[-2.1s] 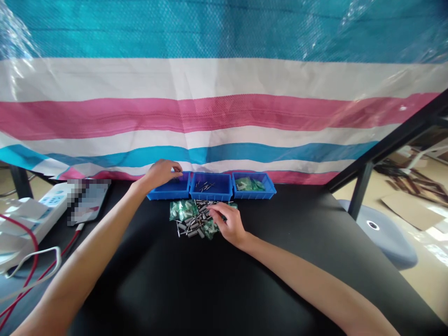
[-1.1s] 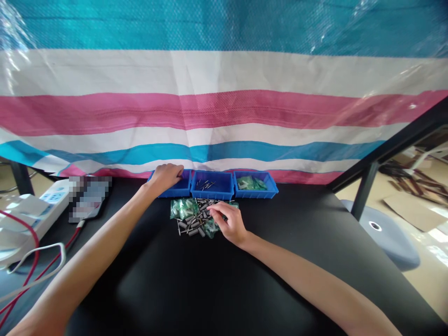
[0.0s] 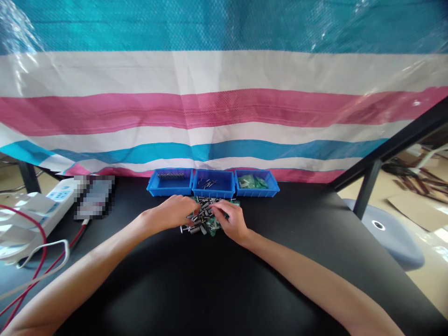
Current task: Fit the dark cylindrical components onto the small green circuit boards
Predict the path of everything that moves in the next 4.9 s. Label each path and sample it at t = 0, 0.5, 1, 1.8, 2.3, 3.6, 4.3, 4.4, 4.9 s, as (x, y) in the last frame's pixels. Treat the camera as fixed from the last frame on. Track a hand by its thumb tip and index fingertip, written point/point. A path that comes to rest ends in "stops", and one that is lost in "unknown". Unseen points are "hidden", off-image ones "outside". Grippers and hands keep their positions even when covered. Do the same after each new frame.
dark metal cylinder: hidden hidden (196, 200) (205, 208) stops
left hand: (191, 221)/(193, 218) (192, 220)/(193, 219) (199, 201)/(191, 201) (204, 208)/(200, 209) (203, 209)/(203, 208) (205, 211)/(207, 204) (204, 207)/(204, 206) stops

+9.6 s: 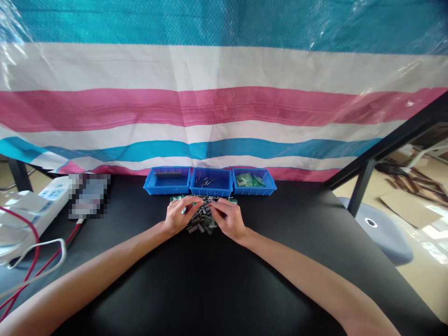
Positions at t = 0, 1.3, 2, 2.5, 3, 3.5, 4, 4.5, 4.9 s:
left hand: (200, 204)/(201, 201) (200, 205)/(201, 201) (200, 206)/(201, 202) (200, 207)/(201, 204) (199, 208)/(201, 206) (199, 208)/(201, 208) (198, 210)/(198, 212) (197, 200)/(193, 201) (198, 203)/(194, 200)
right hand: (212, 208)/(206, 207) (211, 210)/(206, 212) (213, 208)/(208, 211) (213, 208)/(210, 214) (213, 209)/(211, 216) (213, 209)/(212, 216) (213, 210)/(212, 217) (209, 223)/(206, 228) (212, 207)/(210, 211)

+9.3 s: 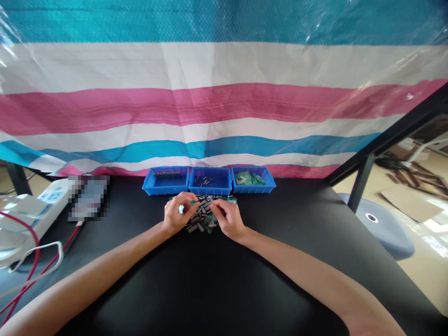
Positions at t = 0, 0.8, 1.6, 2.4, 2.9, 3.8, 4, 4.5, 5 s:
thin silver screw: hidden hidden hidden hidden (207, 206) (222, 178) (217, 181) hidden hidden
left hand: (198, 204)/(192, 201) (199, 206)/(196, 202) (201, 207)/(203, 204) (196, 204)/(202, 200) (200, 209)/(200, 205) (196, 205)/(196, 202) stops
right hand: (211, 206)/(209, 211) (211, 206)/(208, 206) (208, 207)/(205, 209) (209, 207)/(206, 211) (207, 210)/(205, 212) (224, 183)/(219, 191) (220, 185)/(218, 189) (216, 207)/(218, 206) (217, 206)/(219, 209)

